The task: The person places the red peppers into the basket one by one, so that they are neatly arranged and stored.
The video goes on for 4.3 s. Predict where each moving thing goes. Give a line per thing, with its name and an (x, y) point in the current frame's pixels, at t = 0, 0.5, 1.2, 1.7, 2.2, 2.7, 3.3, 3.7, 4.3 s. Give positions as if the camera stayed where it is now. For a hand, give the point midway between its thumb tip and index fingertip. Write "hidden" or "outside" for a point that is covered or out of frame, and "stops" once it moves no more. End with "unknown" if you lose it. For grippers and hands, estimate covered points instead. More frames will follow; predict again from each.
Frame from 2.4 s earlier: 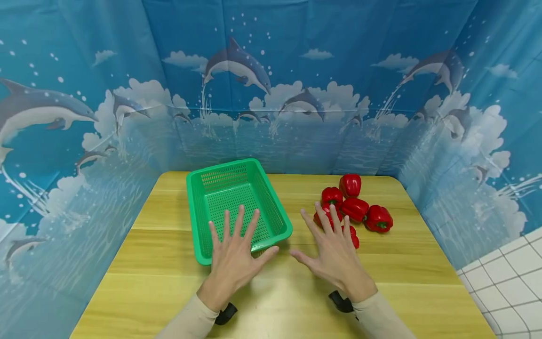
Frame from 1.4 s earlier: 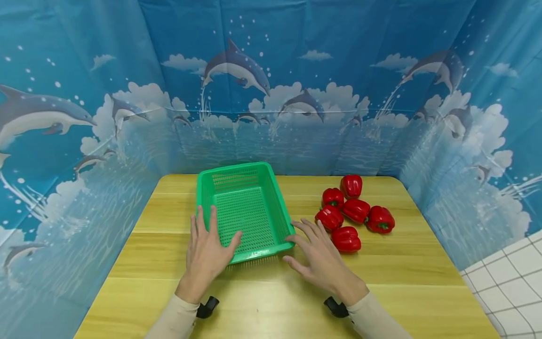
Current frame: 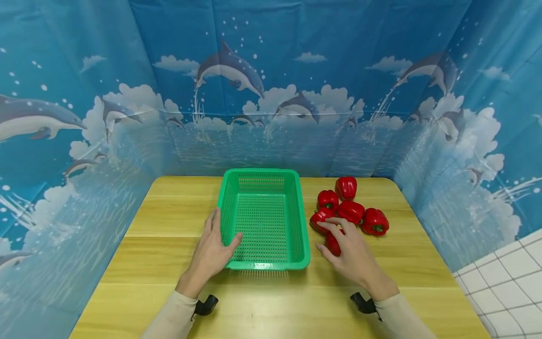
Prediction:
red bell pepper: (322, 220) (322, 220) (321, 219) (319, 214) (315, 194) (289, 180) (260, 187) (248, 192) (243, 194)
right hand: (326, 234) (326, 217) (324, 219) (325, 213) (321, 193) (298, 181) (266, 185) (255, 190) (252, 192)

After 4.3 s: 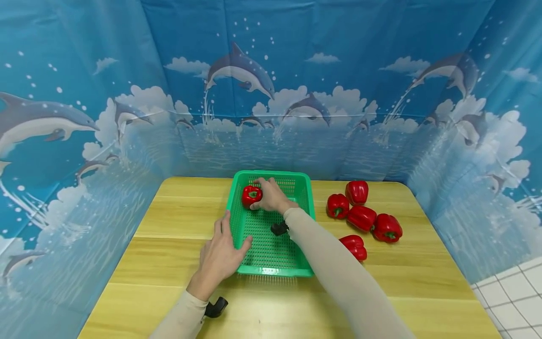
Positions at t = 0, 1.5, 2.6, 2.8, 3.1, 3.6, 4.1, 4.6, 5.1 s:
red bell pepper: (353, 249) (353, 249) (353, 249) (353, 249) (353, 249) (356, 254) (354, 254) (350, 248) (346, 238)
right hand: (260, 194) (310, 206) (352, 239) (355, 241) (357, 243) (357, 247) (357, 247) (354, 240) (350, 231)

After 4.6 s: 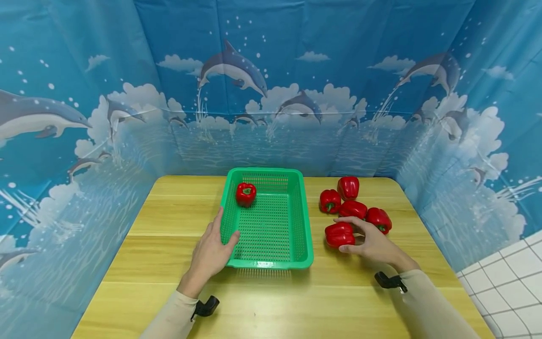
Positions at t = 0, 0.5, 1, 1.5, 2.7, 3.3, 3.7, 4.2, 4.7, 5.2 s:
red bell pepper: (340, 235) (336, 226) (325, 215) (313, 206) (283, 190) (271, 187) (268, 190) stops
right hand: (345, 234) (341, 224) (332, 215) (321, 207) (292, 189) (279, 186) (274, 189) (273, 191) (274, 189) (278, 184)

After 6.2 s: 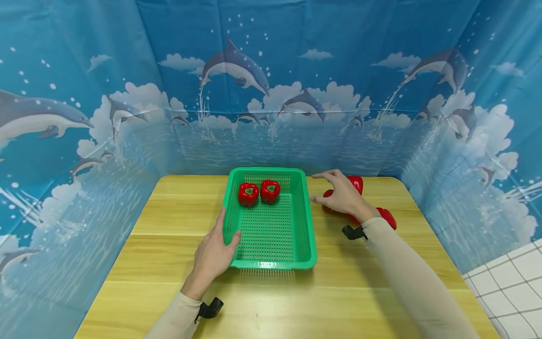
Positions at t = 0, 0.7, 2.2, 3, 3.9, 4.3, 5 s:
red bell pepper: (330, 200) (334, 200) (333, 199) (327, 187) (293, 186) (275, 192) (256, 204)
right hand: (320, 187) (335, 196) (339, 199) (334, 190) (299, 188) (284, 193) (263, 204)

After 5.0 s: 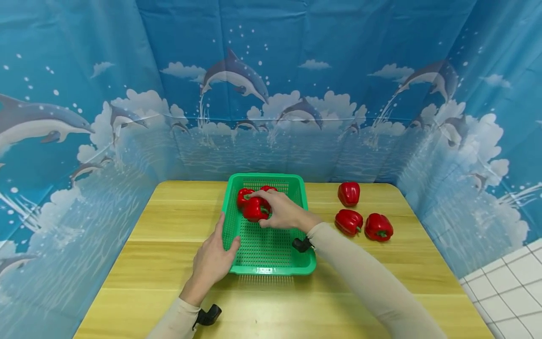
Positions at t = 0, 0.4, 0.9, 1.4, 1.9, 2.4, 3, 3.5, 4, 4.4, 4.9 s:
red bell pepper: (256, 209) (250, 214) (249, 215) (246, 216) stops
right hand: (262, 209) (256, 214) (255, 215) (251, 216) (253, 214) (275, 206) (319, 200) (345, 211) (354, 215) (357, 218) (358, 221)

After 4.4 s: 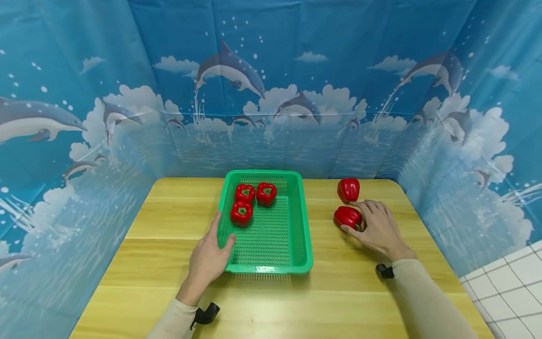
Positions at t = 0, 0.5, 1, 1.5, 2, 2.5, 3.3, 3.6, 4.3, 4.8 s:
red bell pepper: (347, 218) (347, 219) (346, 218) (346, 216) (341, 212) (339, 210) (334, 208) (331, 208) (323, 205) (317, 204)
right hand: (356, 215) (358, 218) (356, 217) (357, 216) (353, 213) (350, 210) (344, 208) (341, 208) (333, 204) (327, 203)

